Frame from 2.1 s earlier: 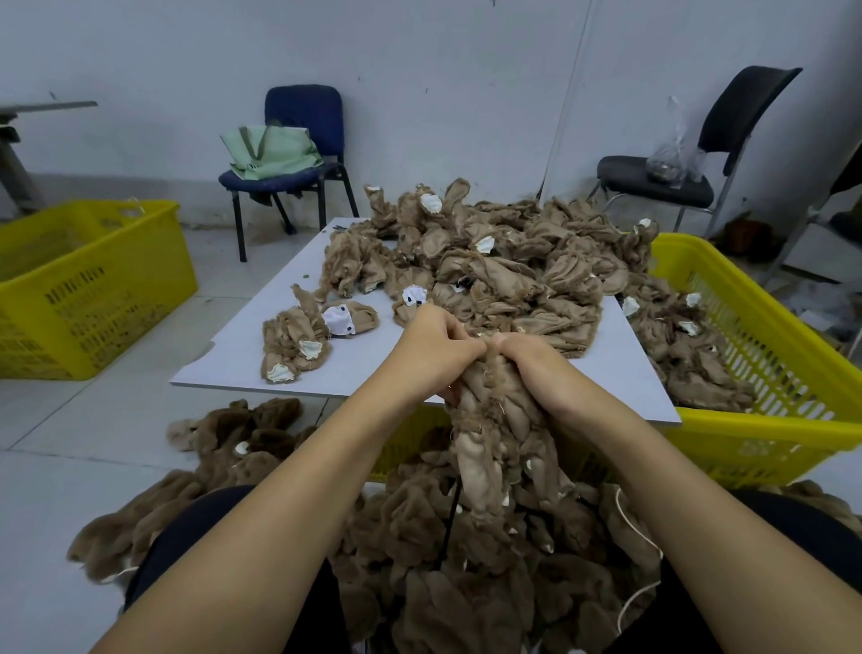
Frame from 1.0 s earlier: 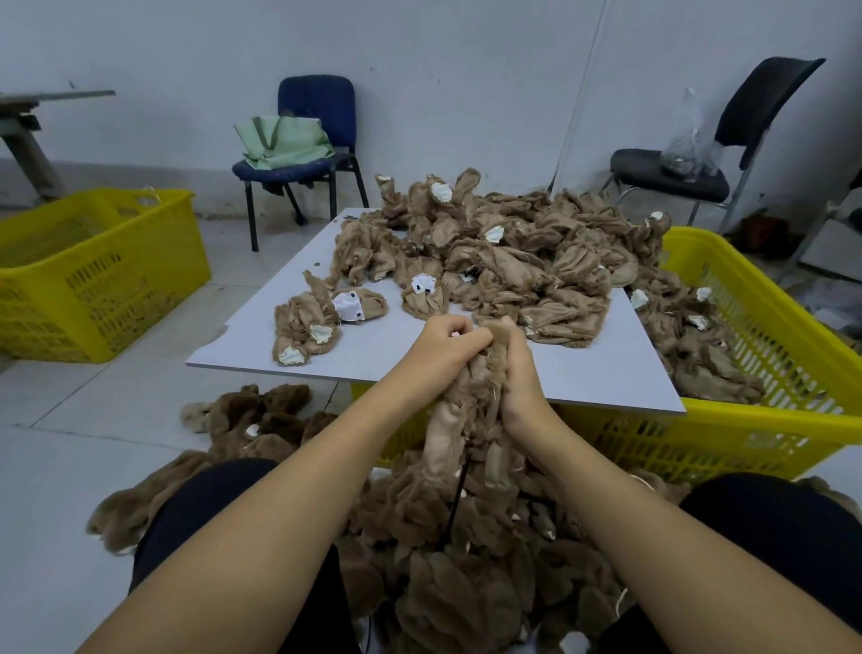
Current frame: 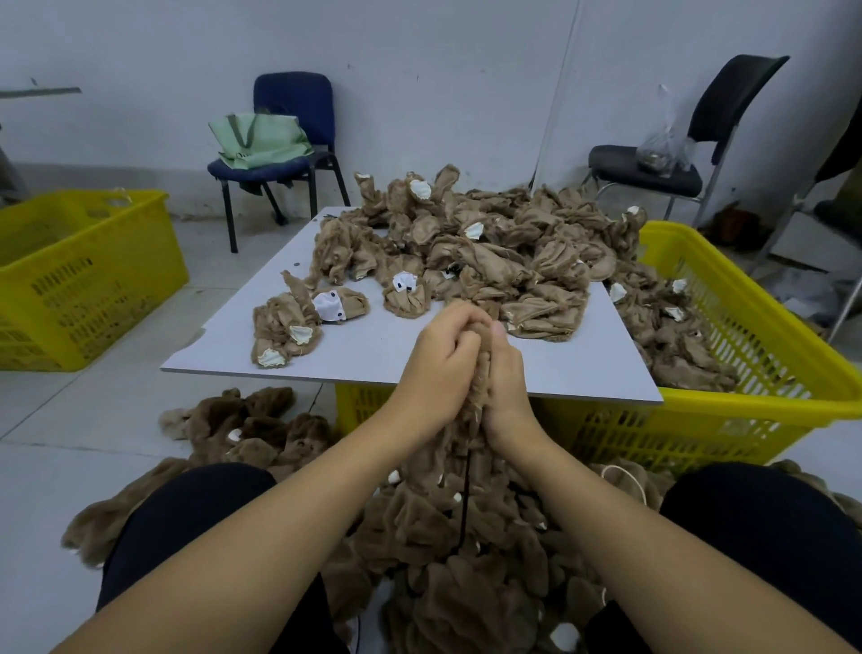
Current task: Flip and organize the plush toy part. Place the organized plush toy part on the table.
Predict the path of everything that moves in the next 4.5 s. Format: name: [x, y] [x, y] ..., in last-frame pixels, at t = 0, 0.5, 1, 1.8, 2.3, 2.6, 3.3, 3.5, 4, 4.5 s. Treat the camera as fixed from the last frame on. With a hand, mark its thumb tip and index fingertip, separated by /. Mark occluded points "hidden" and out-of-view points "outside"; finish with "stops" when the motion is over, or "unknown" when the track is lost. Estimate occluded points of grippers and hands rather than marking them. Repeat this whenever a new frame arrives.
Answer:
brown plush toy part: [474, 398] [483, 411] [478, 412] [502, 385] [496, 374] [496, 373] [512, 378] [512, 371] [511, 361] [507, 377]
left hand: [475, 330]/[491, 335] [489, 322]/[484, 346] [485, 350]/[488, 339] [476, 359]/[484, 309] [466, 313]/[475, 315] [473, 327]/[473, 316] [494, 344]/[482, 340] [493, 337]/[479, 335] [488, 322]/[502, 326] [504, 350]/[507, 338]
right hand: [488, 318]/[446, 356] [501, 299]/[497, 295] [442, 327]/[431, 321] [491, 318]/[483, 317] [493, 330]/[478, 322] [495, 331]/[491, 319] [502, 344]/[513, 338] [504, 342]/[517, 341] [530, 333]/[528, 334] [512, 335]/[508, 339]

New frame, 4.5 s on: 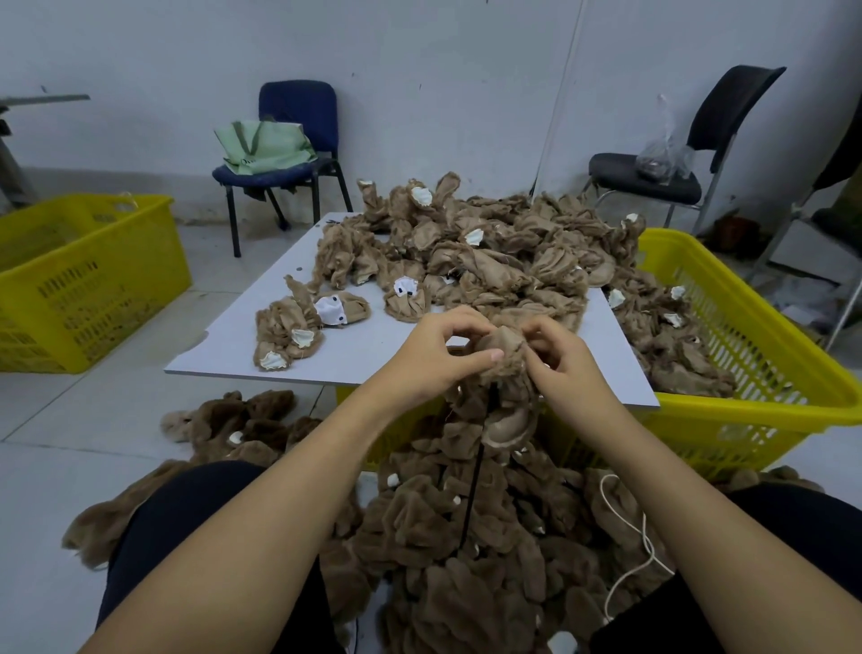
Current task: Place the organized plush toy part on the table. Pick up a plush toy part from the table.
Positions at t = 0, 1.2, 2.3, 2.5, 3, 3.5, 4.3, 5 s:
brown plush toy part: [504, 380] [513, 358] [493, 361] [487, 331] [475, 279] [492, 294] [497, 300] [501, 323]
left hand: [502, 353]/[504, 342] [465, 338]/[469, 333] [493, 319]/[483, 340] [490, 324]/[472, 308] [488, 305]/[466, 282] [498, 340]/[487, 309] [493, 286]/[466, 276] [495, 322]/[512, 295]
right hand: [509, 339]/[505, 343] [488, 331]/[485, 308] [501, 349]/[517, 340] [496, 351]/[511, 341] [484, 345]/[467, 345] [515, 314]/[538, 288] [471, 356]/[478, 309] [485, 346]/[483, 258]

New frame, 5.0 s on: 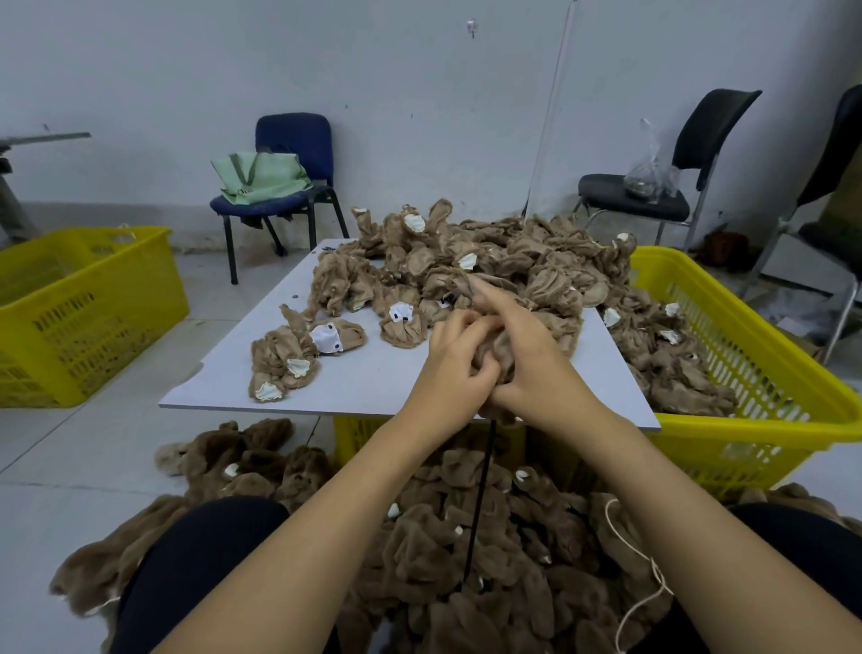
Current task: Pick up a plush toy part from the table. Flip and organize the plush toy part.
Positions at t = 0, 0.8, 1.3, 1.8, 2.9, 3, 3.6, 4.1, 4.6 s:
brown plush toy part: [496, 351] [492, 376] [498, 369] [498, 389] [473, 366] [482, 365] [464, 362] [488, 335] [483, 346]
left hand: [490, 351]/[505, 322] [488, 376]/[486, 389] [495, 381]/[501, 372] [489, 445]/[485, 419] [454, 345]/[479, 344] [471, 359]/[484, 356] [467, 368]/[452, 367] [480, 363]/[486, 355] [466, 366]/[457, 364]
right hand: [480, 374]/[475, 287] [477, 419]/[463, 361] [463, 363]/[460, 359] [453, 414]/[469, 390] [482, 359]/[502, 349] [493, 359]/[503, 345] [480, 378]/[476, 362] [506, 350]/[520, 348] [485, 355]/[478, 336]

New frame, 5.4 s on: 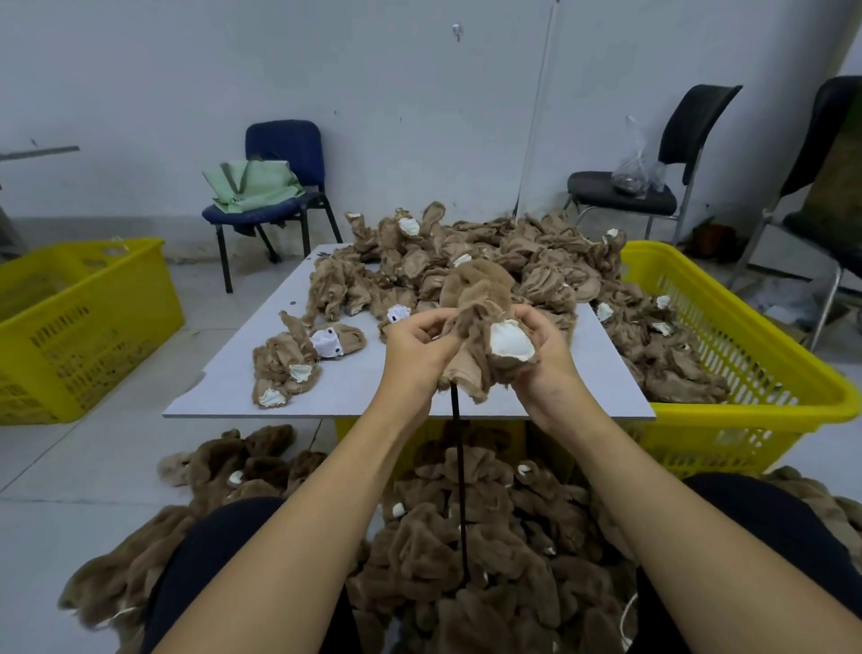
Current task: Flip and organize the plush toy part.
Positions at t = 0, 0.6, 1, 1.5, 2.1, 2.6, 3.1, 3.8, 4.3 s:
brown plush toy part: [481, 333] [474, 313] [452, 316] [466, 318] [474, 300] [450, 300] [474, 295] [447, 317] [461, 322]
left hand: [468, 327]/[477, 313] [475, 322]/[488, 311] [437, 332]/[446, 331] [439, 330]/[453, 333] [479, 338]/[466, 332] [449, 347]/[439, 347] [473, 335]/[472, 323] [421, 326]/[421, 318] [436, 345]/[440, 333]
right hand: [488, 333]/[494, 324] [491, 329]/[505, 307] [481, 322]/[475, 321] [473, 341]/[491, 343] [476, 323]/[481, 328] [463, 331]/[477, 326] [477, 317]/[475, 316] [462, 355]/[446, 325] [463, 349]/[478, 343]

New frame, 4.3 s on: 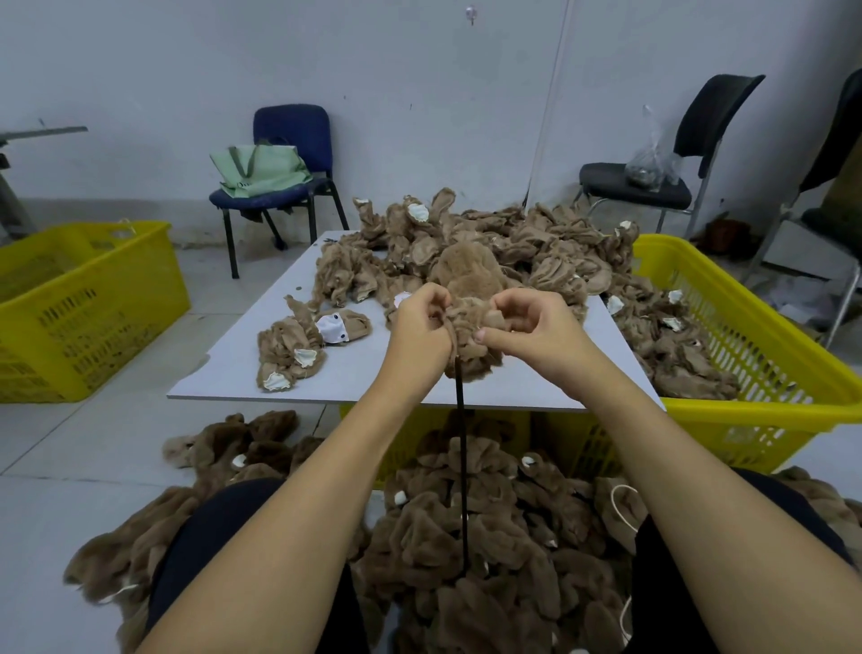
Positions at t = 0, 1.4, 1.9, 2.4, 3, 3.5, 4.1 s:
brown plush toy part: [471, 307] [473, 286] [481, 286] [491, 307] [514, 323] [501, 319] [500, 306]
left hand: [445, 331]/[449, 319] [466, 308]/[468, 309] [477, 317]/[472, 290] [476, 358]/[466, 350] [485, 328]/[485, 339] [479, 355]/[470, 352] [425, 307]/[425, 309]
right hand: [472, 335]/[489, 329] [502, 309]/[509, 305] [467, 338]/[480, 313] [464, 313]/[462, 336] [502, 310]/[477, 329] [500, 310]/[463, 327] [474, 309]/[462, 310]

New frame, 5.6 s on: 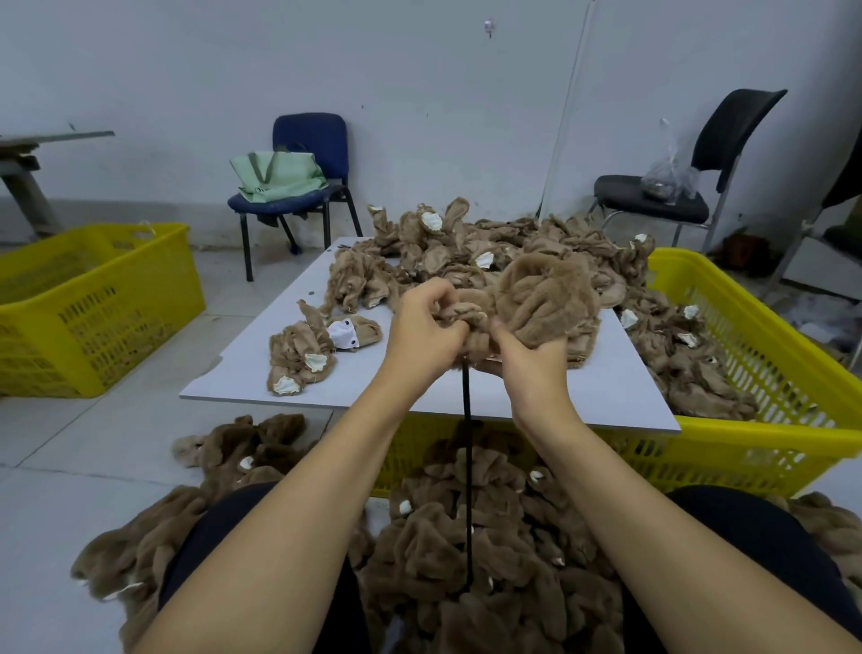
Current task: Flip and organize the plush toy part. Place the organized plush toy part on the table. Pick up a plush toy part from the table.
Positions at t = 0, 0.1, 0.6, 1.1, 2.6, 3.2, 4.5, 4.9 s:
brown plush toy part: [519, 310] [502, 306] [523, 320] [536, 324] [500, 340] [494, 351] [477, 358] [489, 377]
left hand: [455, 326]/[450, 323] [426, 318]/[424, 315] [460, 334]/[453, 325] [484, 363]/[483, 341] [437, 365]/[435, 375] [465, 412]/[465, 431] [489, 364]/[475, 394] [474, 369]/[492, 390]
right hand: [489, 317]/[499, 303] [471, 320]/[481, 302] [497, 332]/[490, 329] [521, 326]/[507, 329] [491, 366]/[488, 367] [492, 386]/[488, 378] [493, 338]/[462, 356] [500, 336]/[470, 355]

